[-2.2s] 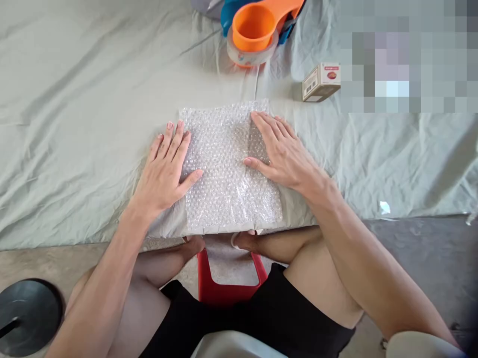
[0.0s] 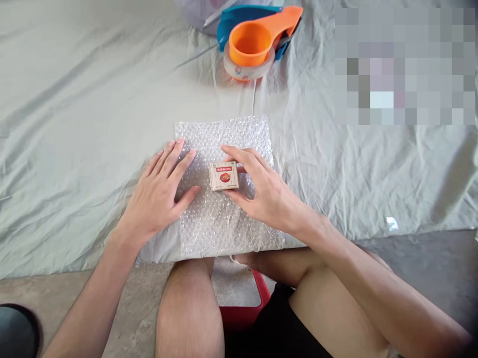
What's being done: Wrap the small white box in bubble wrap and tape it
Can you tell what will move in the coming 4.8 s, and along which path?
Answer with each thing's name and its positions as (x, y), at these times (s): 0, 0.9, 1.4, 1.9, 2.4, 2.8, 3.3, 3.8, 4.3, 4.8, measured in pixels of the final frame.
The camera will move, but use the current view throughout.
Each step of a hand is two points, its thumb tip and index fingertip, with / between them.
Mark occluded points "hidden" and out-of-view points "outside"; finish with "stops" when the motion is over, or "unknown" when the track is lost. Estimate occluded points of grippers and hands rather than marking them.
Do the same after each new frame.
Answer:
small white box with red label: (224, 176) (225, 179) (224, 166) (224, 164) (227, 167) (227, 167) (231, 166) (226, 166) stops
bubble wrap sheet: (226, 194) (226, 194) (226, 194) (230, 193) (235, 196) (237, 195) (249, 200) (242, 195) (241, 193) (248, 195)
left hand: (196, 185)/(197, 150) (189, 196)/(171, 160) (191, 197)/(173, 162) (191, 178)/(170, 151) (194, 173)/(186, 185) (207, 164)/(200, 174) (223, 164)/(217, 170) (219, 165)/(225, 170) (224, 166)/(215, 151) (229, 168)/(227, 154)
right hand: (229, 189)/(215, 147) (233, 188)/(214, 175) (235, 177)/(214, 162) (236, 172)/(216, 160) (237, 174)/(230, 154) (255, 167)/(264, 138) (244, 163)/(243, 145) (242, 166)/(225, 163) (229, 168)/(234, 143) (225, 173)/(224, 156)

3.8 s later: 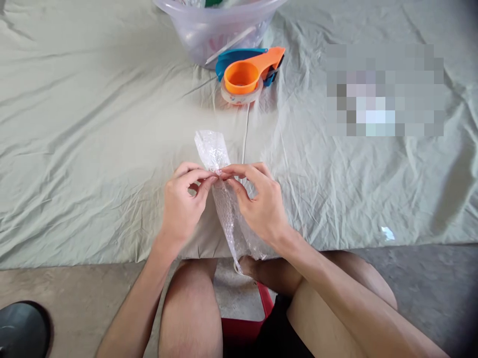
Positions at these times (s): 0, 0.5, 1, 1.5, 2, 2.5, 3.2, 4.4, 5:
bubble wrap sheet: (227, 199) (231, 198) (235, 199) (234, 202) (232, 203) (238, 202) (242, 204) (221, 163) (218, 165)
left hand: (214, 176)/(219, 180) (220, 176)/(214, 164) (223, 178)/(223, 166) (222, 178)/(225, 159) (214, 177)/(225, 173) (218, 190)/(233, 170) (213, 193)/(231, 177) (215, 167)/(203, 141) (218, 169)/(205, 150)
right hand: (233, 177)/(219, 174) (223, 177)/(229, 157) (219, 182)/(219, 168) (219, 177)/(218, 166) (228, 176)/(217, 169) (250, 182)/(221, 179) (236, 188)/(219, 182) (220, 157)/(230, 160) (232, 174)/(233, 165)

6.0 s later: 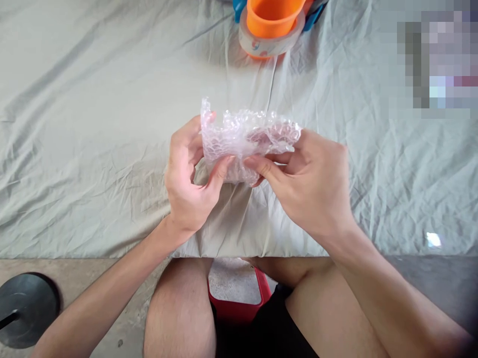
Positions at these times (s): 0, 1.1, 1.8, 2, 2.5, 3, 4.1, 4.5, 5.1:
bubble wrap sheet: (240, 146) (231, 156) (235, 163) (235, 165) (242, 165) (232, 177) (235, 197) (235, 200) (237, 201)
left hand: (235, 159)/(218, 117) (223, 165)/(233, 133) (244, 179)/(237, 145) (232, 172)/(232, 149) (229, 172)/(246, 141) (234, 192)/(242, 152) (218, 206)/(233, 200) (217, 206)/(239, 200) (218, 207)/(244, 203)
right hand: (242, 152)/(254, 148) (235, 175)/(225, 134) (227, 182)/(223, 150) (226, 184)/(228, 151) (226, 179)/(227, 154) (233, 187)/(224, 163) (290, 288)/(271, 275) (383, 283)/(375, 270) (383, 273)/(398, 269)

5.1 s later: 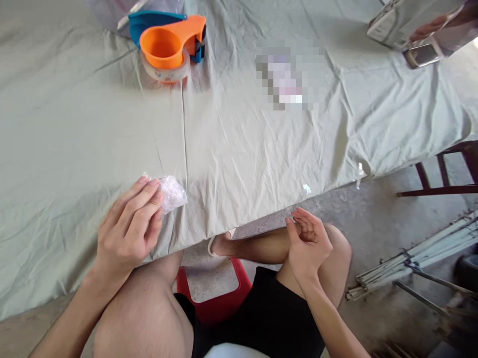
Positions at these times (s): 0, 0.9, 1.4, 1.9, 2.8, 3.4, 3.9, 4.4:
bubble wrap sheet: (169, 194) (167, 194) (167, 193) (164, 189) (165, 188) (165, 189) (161, 191) (154, 190)
clear tape strip: (292, 218) hidden hidden hidden (158, 172) (160, 177) (156, 184) hidden
left hand: (158, 205)/(167, 192) (157, 204)/(167, 194) (159, 204)/(167, 194) (157, 202)/(162, 193) (155, 205)/(165, 185) (156, 203)/(163, 185) (158, 203)/(165, 194) (155, 201)/(157, 195)

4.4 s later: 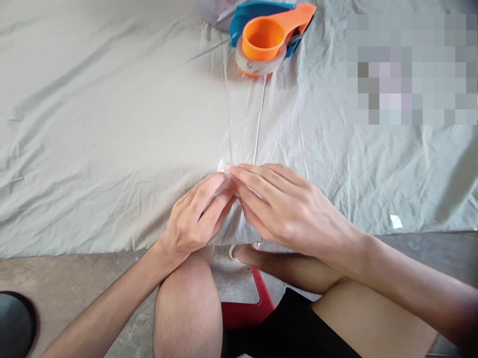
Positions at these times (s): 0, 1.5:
bubble wrap sheet: (231, 182) (239, 188)
left hand: (228, 193)/(236, 188) (225, 189)/(235, 176)
right hand: (242, 198)/(221, 193) (245, 207)/(237, 188)

